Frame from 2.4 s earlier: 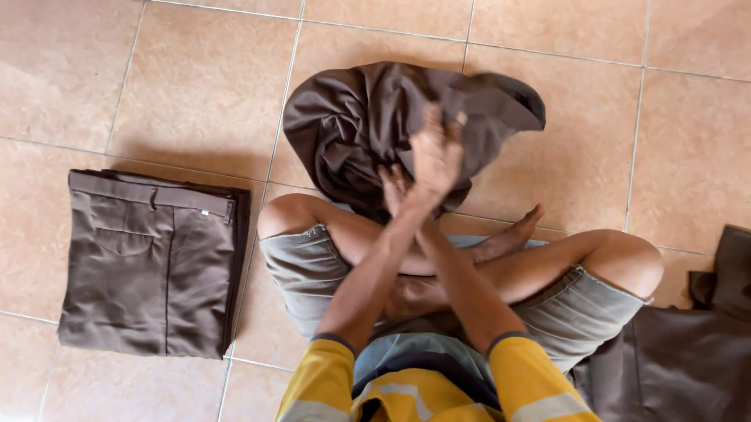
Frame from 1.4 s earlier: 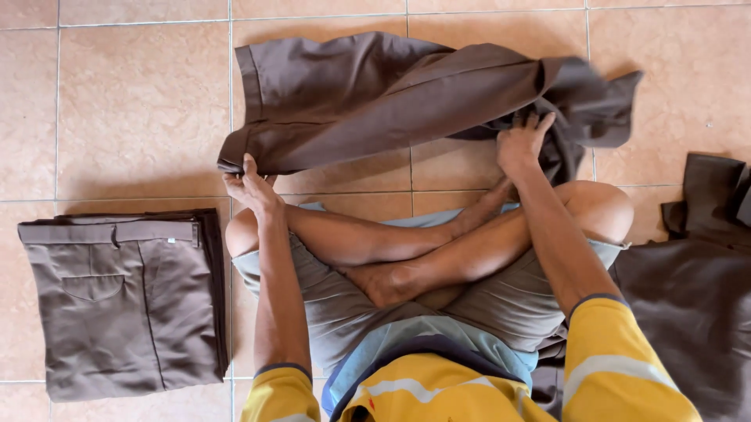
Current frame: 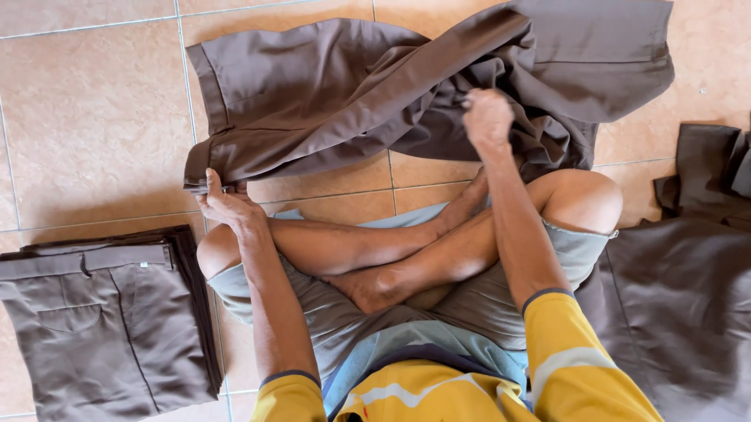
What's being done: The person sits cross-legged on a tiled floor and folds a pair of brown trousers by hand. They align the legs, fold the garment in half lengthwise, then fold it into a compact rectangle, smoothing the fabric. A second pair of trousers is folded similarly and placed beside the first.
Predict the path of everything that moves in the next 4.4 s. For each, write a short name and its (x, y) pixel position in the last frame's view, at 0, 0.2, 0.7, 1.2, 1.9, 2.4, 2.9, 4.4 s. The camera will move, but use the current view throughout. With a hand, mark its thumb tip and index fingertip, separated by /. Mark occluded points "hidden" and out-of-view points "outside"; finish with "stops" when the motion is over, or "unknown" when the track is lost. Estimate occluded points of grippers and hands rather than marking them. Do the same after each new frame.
brown trousers: (422, 88) (427, 84) (413, 98) (411, 95) (399, 94) (400, 106) (392, 97) (411, 109)
left hand: (205, 169)/(202, 171) (209, 169)/(207, 173) (209, 164)/(208, 178) (209, 167)/(210, 174) (206, 170)/(204, 177) (212, 172)/(211, 178) (208, 173)/(211, 187) (203, 171)/(202, 189)
right hand: (474, 106)/(469, 102) (532, 107)/(530, 105) (444, 143)/(436, 135) (427, 148)/(420, 136) (442, 163)/(442, 168) (437, 98)/(423, 73) (462, 75)/(465, 74) (461, 144)/(467, 145)

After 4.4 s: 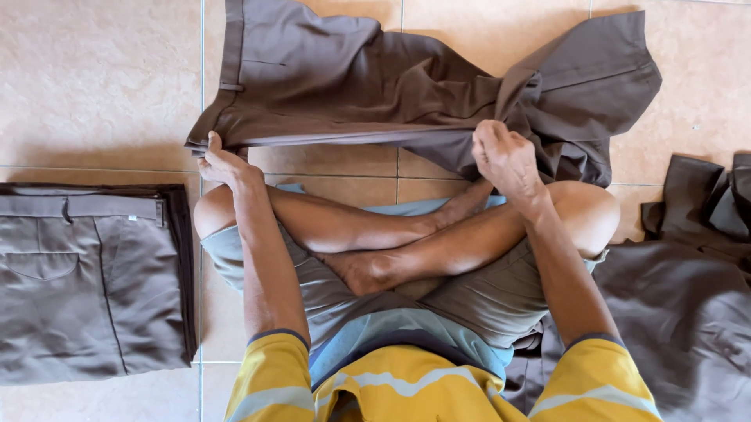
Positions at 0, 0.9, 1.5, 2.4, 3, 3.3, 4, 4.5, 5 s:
brown trousers: (428, 100) (428, 91) (339, 123) (363, 87) (376, 95) (376, 93) (322, 105) (314, 100) (301, 93)
left hand: (209, 132)/(204, 151) (401, 113)/(406, 106) (201, 73)/(206, 61) (186, 24)/(194, 23) (287, 161)/(284, 148) (348, 150)/(337, 113) (331, 152)/(292, 112) (284, 111)/(287, 111) (310, 136)/(286, 123)
right hand: (473, 141)/(479, 142) (428, 124)/(431, 123) (413, 144)/(425, 132) (510, 79)/(521, 53) (474, 152)/(483, 149) (459, 139)/(472, 113) (483, 112)/(493, 112) (445, 128)/(462, 94) (490, 136)/(495, 131)

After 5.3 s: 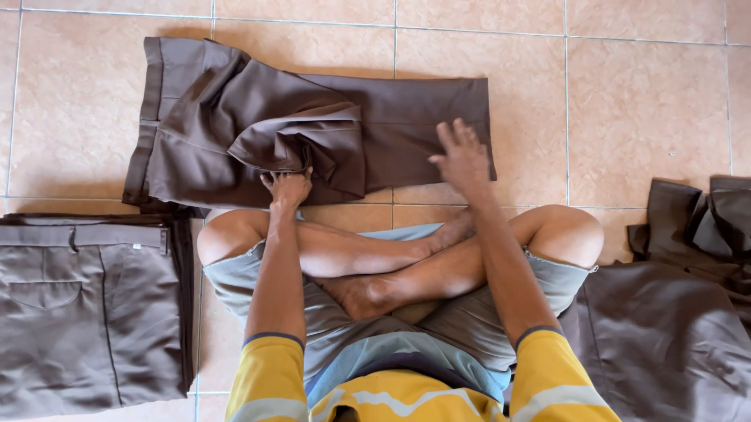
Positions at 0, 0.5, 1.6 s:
brown trousers: (307, 127) (316, 132) (324, 137)
left hand: (315, 168)/(297, 172) (300, 116)/(299, 120) (344, 198)/(346, 176)
right hand: (440, 158)/(454, 128) (445, 131)/(448, 127) (489, 72)/(495, 76)

